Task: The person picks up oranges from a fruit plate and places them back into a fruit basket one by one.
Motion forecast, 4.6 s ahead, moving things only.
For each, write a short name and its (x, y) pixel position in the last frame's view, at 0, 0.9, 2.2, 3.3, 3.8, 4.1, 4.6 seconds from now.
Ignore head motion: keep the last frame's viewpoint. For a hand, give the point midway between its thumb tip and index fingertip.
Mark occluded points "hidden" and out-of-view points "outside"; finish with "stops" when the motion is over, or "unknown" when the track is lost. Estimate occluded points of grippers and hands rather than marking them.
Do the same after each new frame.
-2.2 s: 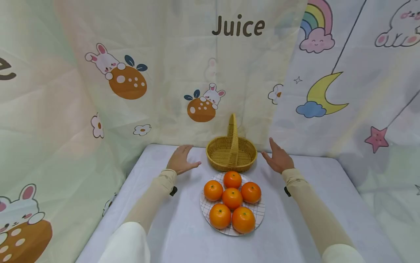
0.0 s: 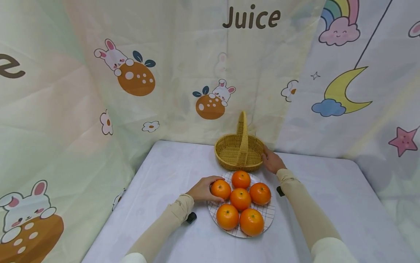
orange: (220, 190) (208, 180) (225, 150) (234, 154) (233, 155) stops
left hand: (225, 191) (212, 180) (228, 148) (237, 156) (236, 157) (236, 157) (233, 151)

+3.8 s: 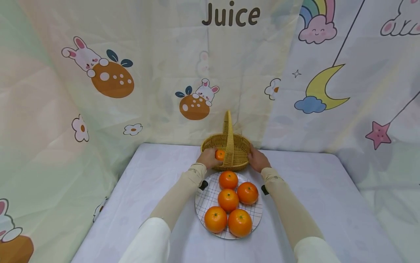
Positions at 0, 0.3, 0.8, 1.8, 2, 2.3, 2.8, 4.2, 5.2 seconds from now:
orange: (215, 219) (215, 219) (215, 219) (215, 219) (215, 219) (215, 219) (215, 218) (209, 165) (214, 140)
left hand: (222, 157) (222, 157) (219, 152) (214, 206) (213, 214) (213, 217) (214, 220) (209, 166) (217, 139)

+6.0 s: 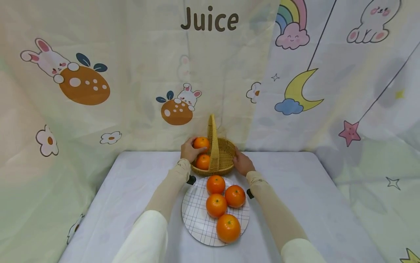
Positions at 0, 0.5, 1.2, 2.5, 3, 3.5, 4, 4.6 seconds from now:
orange: (201, 145) (223, 158) stops
left hand: (203, 142) (201, 146) (201, 144) (207, 187) (213, 204) (221, 217) (227, 233) (231, 232)

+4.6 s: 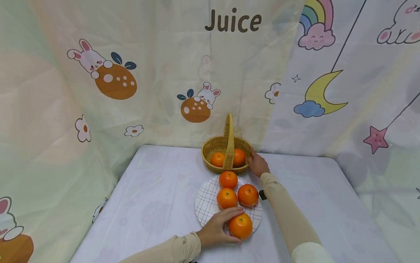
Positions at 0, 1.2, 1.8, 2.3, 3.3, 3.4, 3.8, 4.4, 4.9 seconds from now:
orange: (240, 226) (219, 179) (209, 149) (209, 143) (217, 143) (218, 144) stops
left hand: (243, 228) (220, 180) (210, 146) (212, 141) (219, 142) stops

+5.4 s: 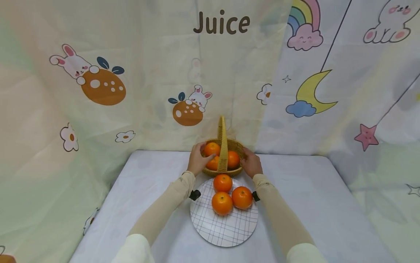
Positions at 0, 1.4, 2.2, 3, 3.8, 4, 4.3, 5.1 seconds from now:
orange: (222, 204) (222, 204) (222, 203) (217, 197) (206, 168) (207, 160) (211, 152) (220, 146)
left hand: (212, 150) (223, 197) (224, 204) (219, 198) (207, 167) (208, 159) (211, 151) (222, 144)

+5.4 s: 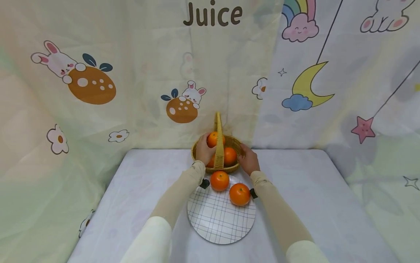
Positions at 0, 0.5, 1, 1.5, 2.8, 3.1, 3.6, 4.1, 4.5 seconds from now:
orange: (215, 140) (220, 138) (224, 142) (227, 145) stops
left hand: (216, 138) (222, 137) (227, 141) (226, 144) (215, 140) (212, 143) (214, 160) (224, 173) (236, 184)

